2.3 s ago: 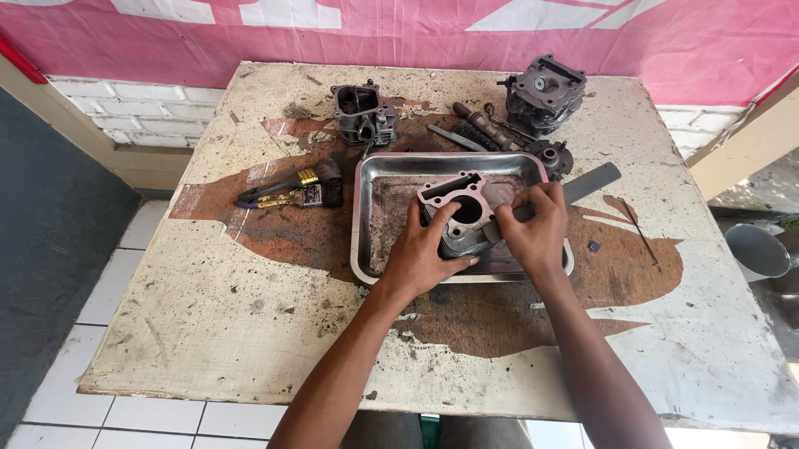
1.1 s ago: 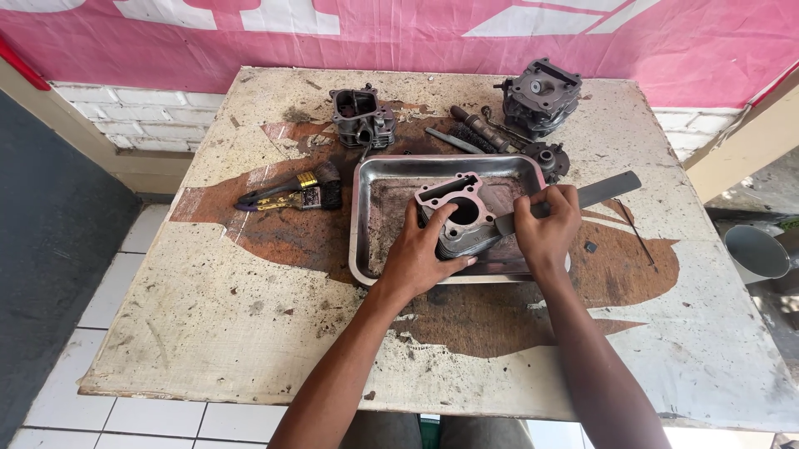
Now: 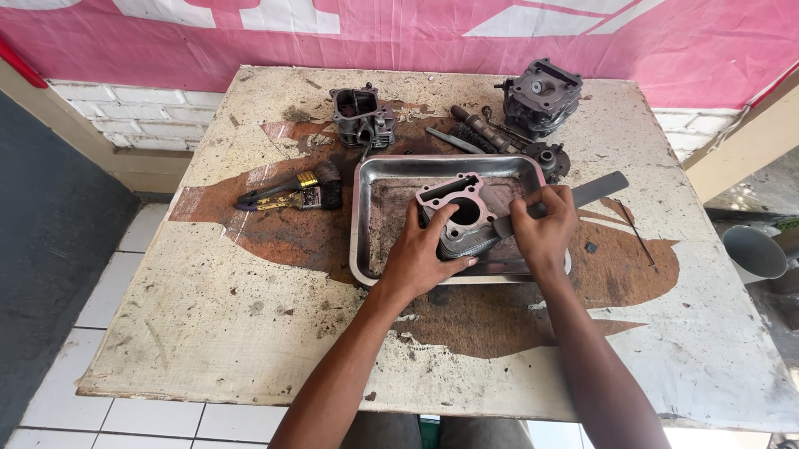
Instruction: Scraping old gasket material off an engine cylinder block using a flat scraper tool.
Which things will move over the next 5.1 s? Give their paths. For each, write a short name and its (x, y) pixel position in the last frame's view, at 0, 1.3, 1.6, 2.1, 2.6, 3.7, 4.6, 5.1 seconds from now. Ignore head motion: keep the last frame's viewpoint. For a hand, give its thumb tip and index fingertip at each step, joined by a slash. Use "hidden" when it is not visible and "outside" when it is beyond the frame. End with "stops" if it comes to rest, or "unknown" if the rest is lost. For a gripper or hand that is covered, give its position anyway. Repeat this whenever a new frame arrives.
flat grey metal scraper: (562, 203) (569, 204) (552, 203) (541, 204) (543, 205) (535, 207) (566, 201) (566, 201)
right hand: (521, 204)/(524, 208) (517, 203)/(523, 207) (501, 204)/(508, 210) (487, 208)/(496, 216) (488, 207)/(497, 214) (485, 210)/(491, 216) (523, 200)/(525, 205) (523, 196)/(529, 203)

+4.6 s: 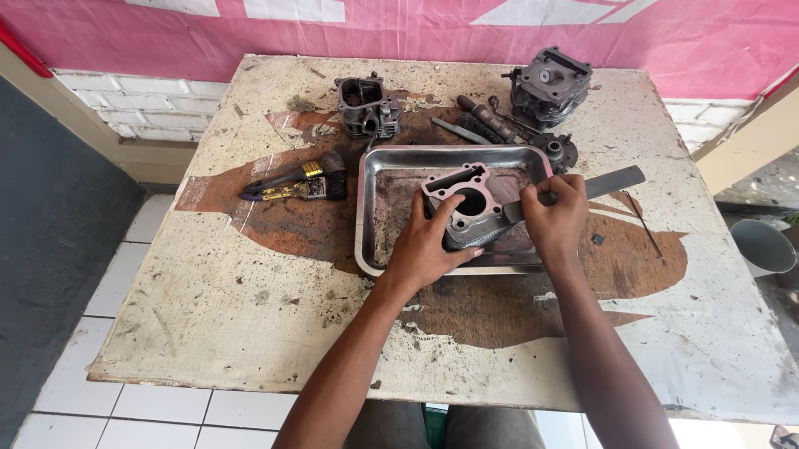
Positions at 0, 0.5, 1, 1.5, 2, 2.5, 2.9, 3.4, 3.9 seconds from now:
flat grey metal scraper: (574, 193) (574, 193) (561, 193) (559, 189) (553, 188) (568, 186) stops
right hand: (530, 192)/(532, 197) (530, 188)/(536, 195) (521, 176)/(522, 199) (498, 199)/(516, 196) (499, 206)/(512, 202) (517, 199)/(530, 194) (504, 195)/(523, 199) (507, 198)/(519, 201) (508, 201)/(517, 205)

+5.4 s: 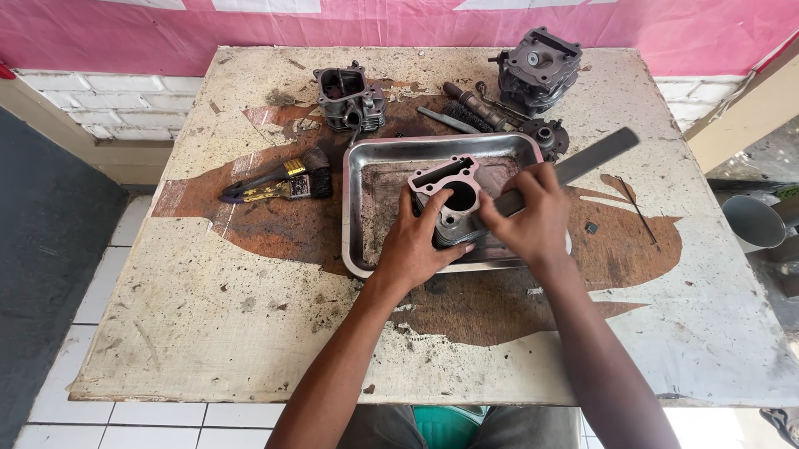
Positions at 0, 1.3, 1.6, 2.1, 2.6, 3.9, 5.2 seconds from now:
flat grey metal scraper: (556, 177) (554, 180) (548, 186) (557, 188) (561, 185) (542, 190) (539, 194)
right hand: (483, 196)/(507, 194) (498, 191)/(511, 197) (489, 196)/(502, 201) (495, 191)/(507, 197) (498, 187)/(511, 193) (482, 196)/(496, 202) (474, 202)/(490, 207)

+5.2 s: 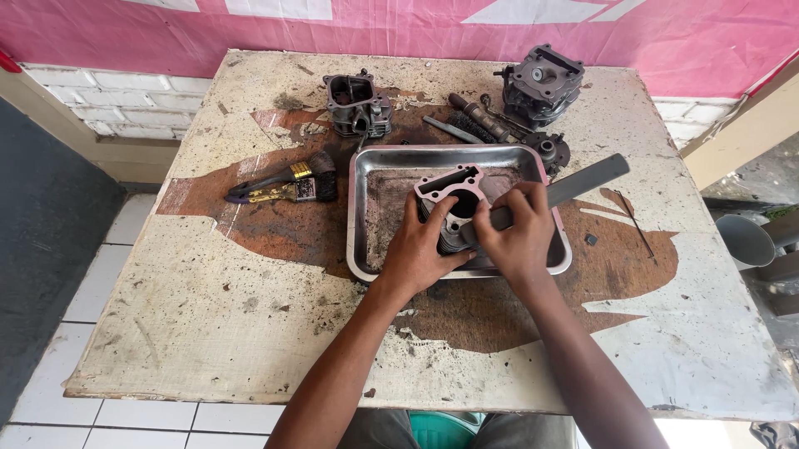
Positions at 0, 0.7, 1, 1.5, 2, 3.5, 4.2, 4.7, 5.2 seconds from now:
flat grey metal scraper: (546, 198) (534, 199) (559, 194) (561, 191) (566, 188) (544, 192) (568, 189) (557, 191) (543, 193)
right hand: (481, 204)/(496, 210) (475, 208)/(489, 212) (500, 198)/(511, 203) (507, 194)/(518, 199) (510, 191)/(521, 197) (487, 200)/(500, 205) (515, 189)/(524, 195) (502, 193)/(513, 197) (481, 202)/(497, 207)

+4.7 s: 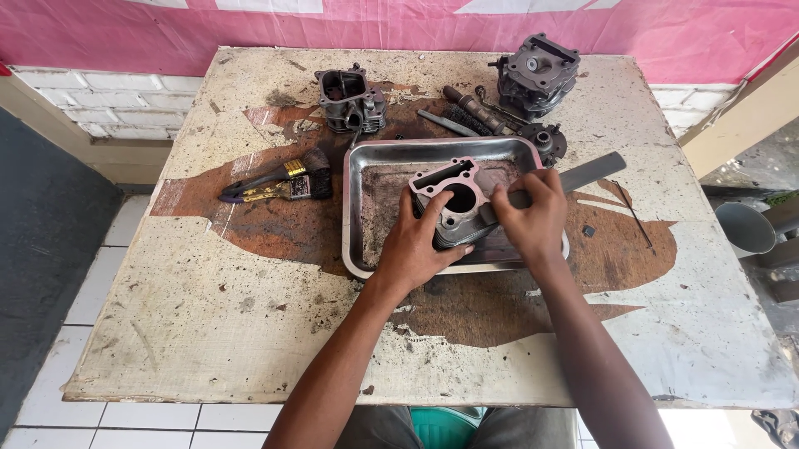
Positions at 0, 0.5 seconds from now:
right hand: (499, 190)/(510, 195) (478, 200)/(494, 205)

